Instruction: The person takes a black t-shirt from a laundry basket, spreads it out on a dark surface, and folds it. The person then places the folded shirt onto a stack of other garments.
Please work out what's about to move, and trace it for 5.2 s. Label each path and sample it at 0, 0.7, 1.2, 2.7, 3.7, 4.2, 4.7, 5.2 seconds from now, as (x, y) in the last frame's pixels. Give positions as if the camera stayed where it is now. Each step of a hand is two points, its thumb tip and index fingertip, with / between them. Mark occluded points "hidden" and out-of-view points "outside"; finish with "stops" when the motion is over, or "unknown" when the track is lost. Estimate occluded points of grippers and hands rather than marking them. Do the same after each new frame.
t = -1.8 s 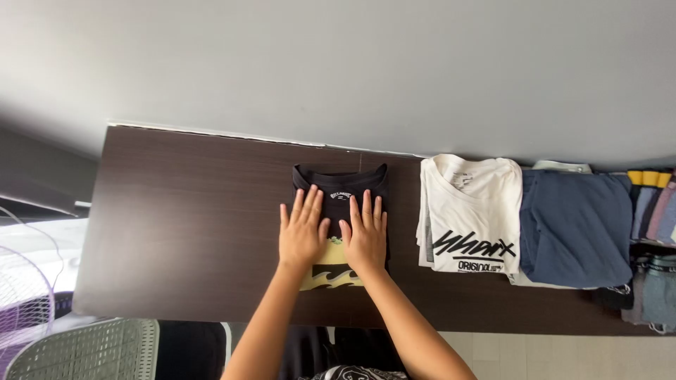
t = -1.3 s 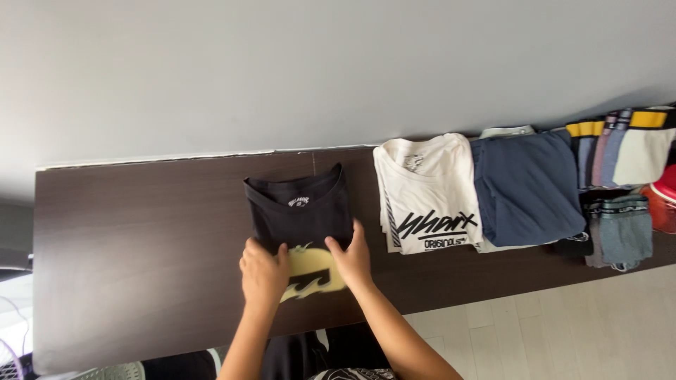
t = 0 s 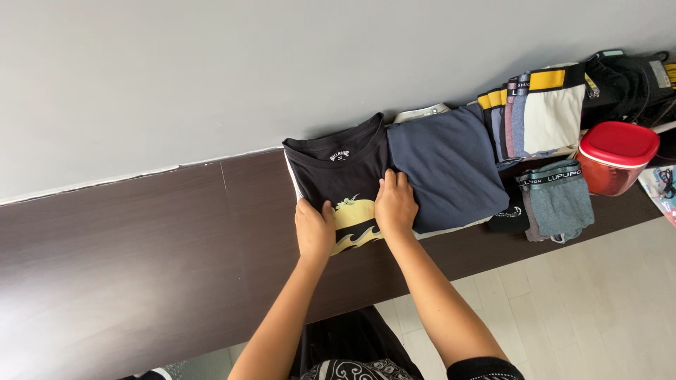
black t-shirt with yellow wave print: (341, 188) (341, 189) outside stops
left hand: (330, 201)/(308, 198) (327, 235)/(357, 207) (348, 190)/(338, 161) outside outside outside unknown
right hand: (381, 180)/(388, 173) (380, 179)/(387, 170) (364, 177)/(373, 154) outside outside outside outside (113, 252)/(124, 257)

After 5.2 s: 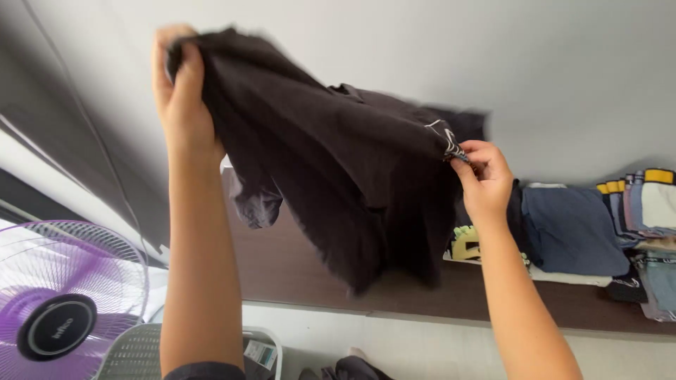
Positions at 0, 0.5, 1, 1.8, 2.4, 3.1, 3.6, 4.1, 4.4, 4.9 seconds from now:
dark t-shirt with CREATE logo and orange collar trim: (338, 169) (365, 223) (357, 233) (378, 227) (395, 134) (393, 179) (373, 213) (374, 223) (384, 227) (420, 262)
left hand: (197, 54)/(196, 44) (281, 234)/(278, 230) (296, 232)/(296, 226) (306, 244)/(301, 243) (286, 100)/(289, 89) (261, 122)/(270, 115) (309, 186)/(307, 184) (295, 235)/(291, 240) (286, 221)/(290, 226) (294, 234)/(303, 243)
right hand: (455, 161)/(465, 162) (399, 227)/(401, 228) (389, 187)/(391, 182) (413, 259)/(404, 242) (545, 79)/(539, 73) (539, 193)/(552, 178) (457, 174)/(462, 166) (457, 246)/(463, 264) (493, 248)/(498, 270) (565, 297)/(540, 279)

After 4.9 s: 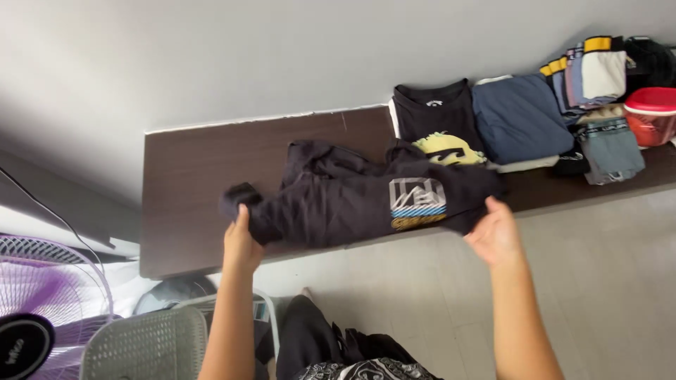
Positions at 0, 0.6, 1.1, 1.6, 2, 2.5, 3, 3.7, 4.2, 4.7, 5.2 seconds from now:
dark t-shirt with CREATE logo and orange collar trim: (359, 201) (380, 308) (390, 331) (389, 329) (397, 367) (398, 353) (402, 346) (407, 367) outside (414, 344) (525, 231)
left hand: (232, 209)/(244, 215) (193, 299)/(208, 311) (207, 327)/(221, 333) (241, 307)/(242, 321) (222, 330)/(217, 332) (273, 320)/(259, 326) (247, 312)/(224, 318) (213, 342)/(199, 349) (196, 338)/(178, 341) (223, 305)/(209, 307) (338, 104)/(328, 96)
right hand: (489, 195)/(468, 186) (562, 251)/(561, 227) (572, 287)/(553, 270) (536, 304)/(526, 290) (560, 315)/(551, 303) (529, 297)/(524, 283) (544, 286)/(544, 284) (570, 315)/(562, 308) (594, 323)/(582, 309) (582, 298)/(569, 294) outside

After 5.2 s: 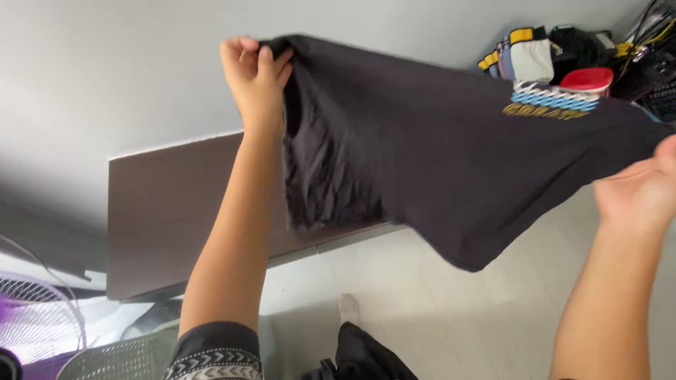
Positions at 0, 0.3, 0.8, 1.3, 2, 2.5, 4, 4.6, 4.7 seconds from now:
dark t-shirt with CREATE logo and orange collar trim: (444, 148) (479, 40) (343, 159) (267, 185) (260, 182) (270, 184) (260, 180) (276, 169) (274, 176)
left hand: (266, 51)/(255, 43) outside (237, 105)/(237, 104) (162, 128)/(169, 127) (257, 194)/(250, 173) (257, 153)/(252, 146) (306, 128)/(307, 118) (305, 197)/(292, 187) (304, 211)/(288, 199)
right hand: outside/(650, 113) outside/(666, 77) (369, 237)/(360, 226) (264, 290)/(266, 268) (272, 231)/(270, 228) (300, 130)/(312, 138) (344, 197)/(355, 193) (294, 168)/(297, 156) (281, 152)/(285, 138)

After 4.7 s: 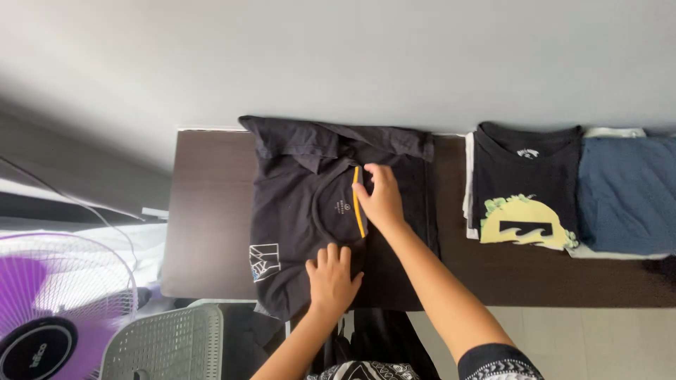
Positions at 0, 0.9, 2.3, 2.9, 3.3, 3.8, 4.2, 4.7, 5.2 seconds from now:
dark t-shirt with CREATE logo and orange collar trim: (338, 216) (270, 258) (299, 221) (295, 221) (297, 220) (294, 223) (296, 219) (299, 220) (308, 225)
left hand: (359, 274)/(346, 253) (162, 314)/(168, 308) (265, 270)/(253, 245) (413, 260)/(419, 236) (417, 265)/(424, 241) (422, 264)/(424, 238) (425, 266)/(426, 238) (273, 260)/(258, 241) (253, 272)/(242, 250)
right hand: (356, 184)/(367, 167) (169, 190)/(171, 186) (439, 264)/(454, 259) (439, 255)/(437, 257) (451, 252)/(455, 250) (444, 248)/(444, 245) (443, 239)/(442, 247) (453, 244)/(450, 244) (479, 245)/(480, 245)

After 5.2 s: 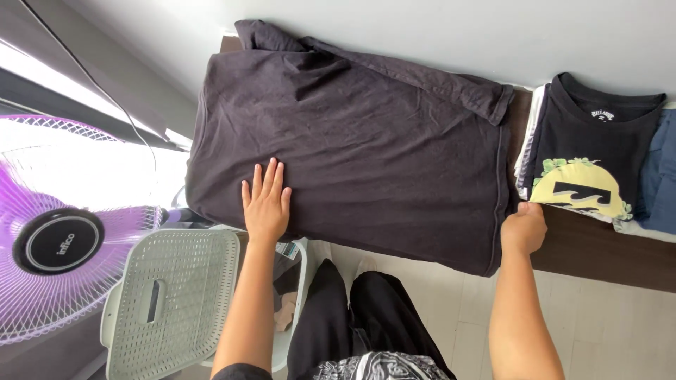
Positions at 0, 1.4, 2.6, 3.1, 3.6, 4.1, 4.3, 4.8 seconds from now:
dark t-shirt with CREATE logo and orange collar trim: (349, 153) (349, 141) (339, 153) (355, 115) (353, 112) (354, 120) (355, 113) (361, 121)
left hand: (288, 188)/(279, 164) (401, 218)/(408, 190) (262, 243)/(273, 228) (261, 126)/(265, 130) (283, 86)/(248, 86) (341, 168)/(335, 138) (332, 175)/(340, 153) (315, 185)/(318, 165)
right hand: (523, 206)/(522, 207) (495, 216)/(505, 223) (486, 262)/(495, 277) (540, 179)/(540, 169) (512, 123)/(527, 120) (492, 159)/(523, 142) (511, 153)/(535, 138) (507, 185)/(528, 165)

